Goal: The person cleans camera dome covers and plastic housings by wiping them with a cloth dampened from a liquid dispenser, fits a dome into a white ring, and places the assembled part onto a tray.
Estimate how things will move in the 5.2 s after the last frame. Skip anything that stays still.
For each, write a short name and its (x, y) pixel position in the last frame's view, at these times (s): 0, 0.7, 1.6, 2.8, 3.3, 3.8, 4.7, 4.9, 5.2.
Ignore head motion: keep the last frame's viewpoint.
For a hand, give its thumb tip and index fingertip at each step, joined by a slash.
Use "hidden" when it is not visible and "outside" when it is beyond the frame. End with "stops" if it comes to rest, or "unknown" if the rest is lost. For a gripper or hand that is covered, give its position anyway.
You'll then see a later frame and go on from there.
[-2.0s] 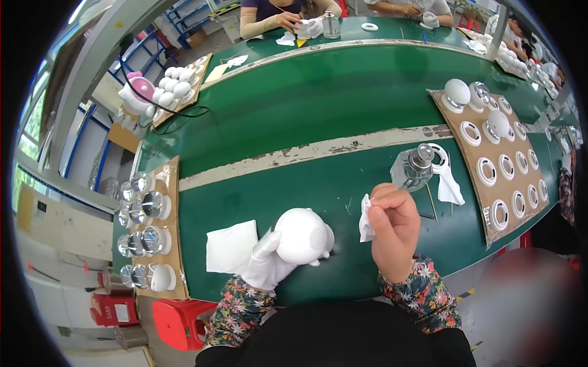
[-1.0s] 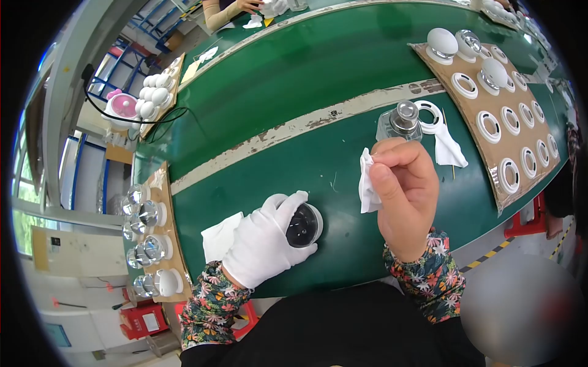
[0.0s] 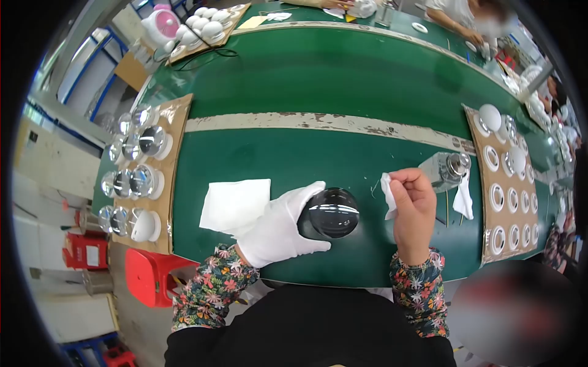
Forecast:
white spherical camera housing with dome: (333, 213) (340, 214) (360, 225) (279, 168) (263, 171) (257, 171) (258, 156) (263, 147) (292, 116)
white plastic ring: hidden hidden hidden (324, 214) (320, 161) (334, 95) (371, 76) stops
small white wiping cloth: (389, 195) (375, 212) (377, 229) hidden hidden hidden hidden (329, 132) (361, 215)
left hand: (324, 245)/(321, 183) (334, 235)/(344, 191) (336, 248)/(350, 190) (292, 191)/(263, 137) (275, 186)/(245, 134) (274, 184)/(246, 133) (284, 182)/(249, 134) (276, 169)/(247, 128) (289, 139)/(263, 96)
right hand: (392, 181)/(393, 176) (374, 197)/(372, 197) (377, 210)/(372, 210) (345, 241)/(345, 234) (348, 194)/(349, 186) (346, 99)/(346, 99) (338, 84)/(335, 73) (336, 125)/(331, 115) (364, 209)/(357, 195)

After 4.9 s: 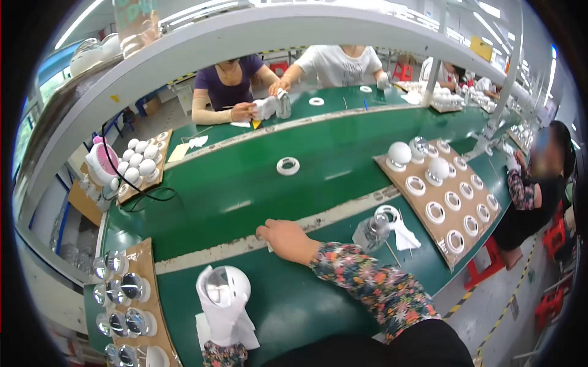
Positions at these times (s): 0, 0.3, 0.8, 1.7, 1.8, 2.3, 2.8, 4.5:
white spherical camera housing with dome: (226, 287) (239, 269) (310, 177) (353, 141) (357, 141) (371, 140) (388, 132) (388, 132)
small white wiping cloth: (269, 248) (319, 298) hidden hidden hidden hidden hidden hidden
left hand: (241, 294)/(209, 269) (240, 273)/(211, 246) (307, 180)/(279, 167) (351, 149)/(337, 131) (355, 149)/(341, 131) (363, 151)/(351, 122) (338, 175)/(333, 156) (302, 333)/(291, 323)
right hand: (272, 240)/(265, 234) (319, 293)/(309, 287) (338, 301)/(327, 294) (344, 283)/(341, 279) (342, 283)/(342, 279) (338, 281)/(336, 277) (341, 282)/(340, 278) (394, 117)/(393, 117)

